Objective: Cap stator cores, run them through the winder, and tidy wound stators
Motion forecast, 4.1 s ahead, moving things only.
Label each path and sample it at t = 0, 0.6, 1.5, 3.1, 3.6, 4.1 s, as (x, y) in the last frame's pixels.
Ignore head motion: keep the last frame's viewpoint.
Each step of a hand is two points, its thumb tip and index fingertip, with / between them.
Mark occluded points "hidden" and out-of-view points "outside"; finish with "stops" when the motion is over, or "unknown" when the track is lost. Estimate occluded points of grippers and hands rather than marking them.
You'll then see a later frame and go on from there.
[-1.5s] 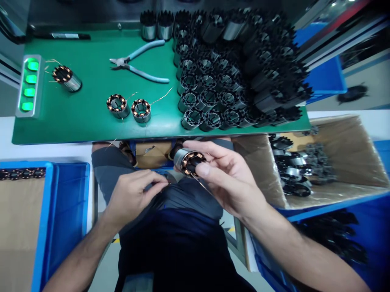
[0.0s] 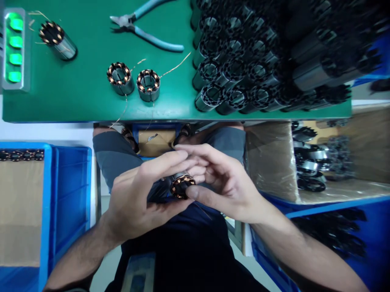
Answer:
copper-wound stator: (182, 186) (175, 189) (168, 172) (183, 203) (183, 191) (192, 196)
left hand: (195, 193)/(193, 164) (188, 186)/(186, 176) (187, 172)/(173, 159) (194, 210)/(198, 193) (185, 197)/(193, 187) (191, 195)/(200, 187)
right hand: (182, 196)/(175, 151) (188, 171)/(193, 172) (182, 176)/(188, 180) (212, 204)/(218, 201) (199, 199)/(235, 213) (201, 197)/(220, 206)

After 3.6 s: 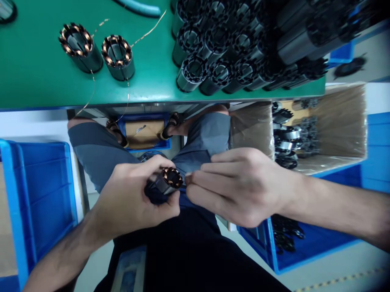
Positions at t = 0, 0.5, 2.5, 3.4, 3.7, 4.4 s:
copper-wound stator: (166, 182) (175, 186) (26, 49) stops
copper-wound stator: (5, 10) hidden (117, 147) (176, 148) (174, 163) (168, 169)
right hand: (181, 188)/(217, 198) (183, 186)/(204, 192) unknown

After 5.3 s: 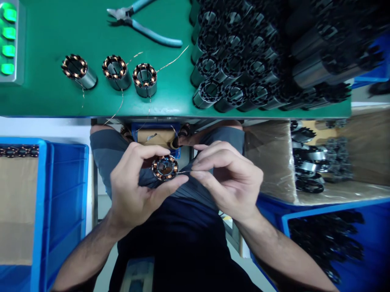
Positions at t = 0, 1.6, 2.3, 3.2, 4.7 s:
copper-wound stator: (165, 168) (185, 194) (190, 187) (181, 196) (125, 188)
blue-handled wire cutters: (140, 19) (140, 19) (140, 19) (140, 19) (226, 212)
left hand: (186, 173)/(169, 158) (194, 209)/(199, 189) (190, 195)/(201, 200) (182, 201)/(186, 189) (143, 187)/(126, 197)
right hand: (184, 171)/(189, 175) (218, 194)/(217, 177) (220, 211)/(220, 202) (203, 193)/(218, 209) (222, 221)/(206, 197)

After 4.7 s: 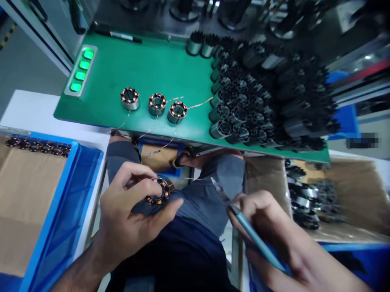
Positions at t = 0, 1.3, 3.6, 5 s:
copper-wound stator: (130, 99) (130, 99) (130, 99) (163, 184)
copper-wound stator: (158, 191) (144, 174) (33, 173) hidden
blue-handled wire cutters: (244, 223) (174, 178) (167, 189) (194, 194)
left hand: (172, 192)/(162, 197) (149, 172)/(145, 176) (58, 168)/(47, 163) (182, 186)/(166, 190)
right hand: (236, 235)/(224, 209) (175, 187)/(164, 168) (170, 197)/(166, 183) (194, 203)/(176, 178)

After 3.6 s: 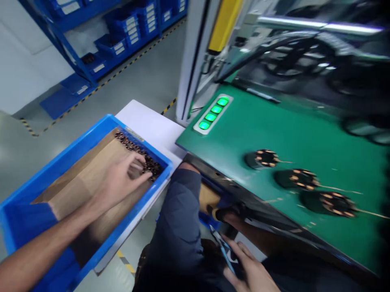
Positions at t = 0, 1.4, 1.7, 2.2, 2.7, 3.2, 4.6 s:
copper-wound stator: (297, 179) (297, 179) (297, 179) (297, 179) (297, 179) (297, 179) (322, 270)
copper-wound stator: (262, 159) outside (288, 291) (283, 259) (299, 271) (140, 165) (159, 168)
blue-handled wire cutters: (225, 251) outside outside outside outside (253, 255) outside
left hand: (153, 173)/(147, 164) outside outside (312, 284)/(285, 264) outside/(308, 277) (145, 176)/(139, 167) outside
right hand: (226, 265)/(220, 238) outside outside outside/(310, 271) outside/(322, 279) (250, 264)/(248, 232) outside/(304, 285)

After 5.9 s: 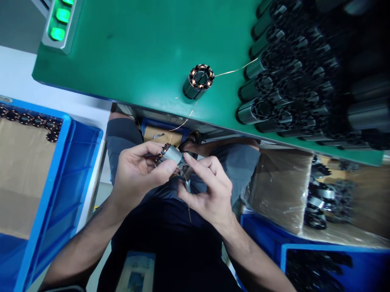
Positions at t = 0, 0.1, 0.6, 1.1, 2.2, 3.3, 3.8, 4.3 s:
copper-wound stator: (170, 157) (173, 157) (171, 154) outside hidden hidden hidden hidden
copper-wound stator: (199, 81) (199, 81) (199, 81) (199, 81) (198, 77) (160, 166) (169, 155) (175, 153)
blue-handled wire cutters: (186, 177) (186, 176) (187, 169) (174, 162) (181, 170) (192, 181) (183, 172) (188, 170)
left hand: (177, 163)/(170, 161) (181, 163)/(172, 162) (181, 154)/(173, 156) (6, 152)/outside (206, 97)/(199, 91) (177, 171)/(165, 173) (179, 158)/(172, 157) (186, 150)/(178, 155)
right hand: (181, 177)/(178, 154) (181, 177)/(179, 153) (179, 176)/(177, 153) (171, 168)/(169, 150) (181, 176)/(172, 157) (189, 185)/(172, 164) (181, 178)/(180, 152) (186, 172)/(183, 150)

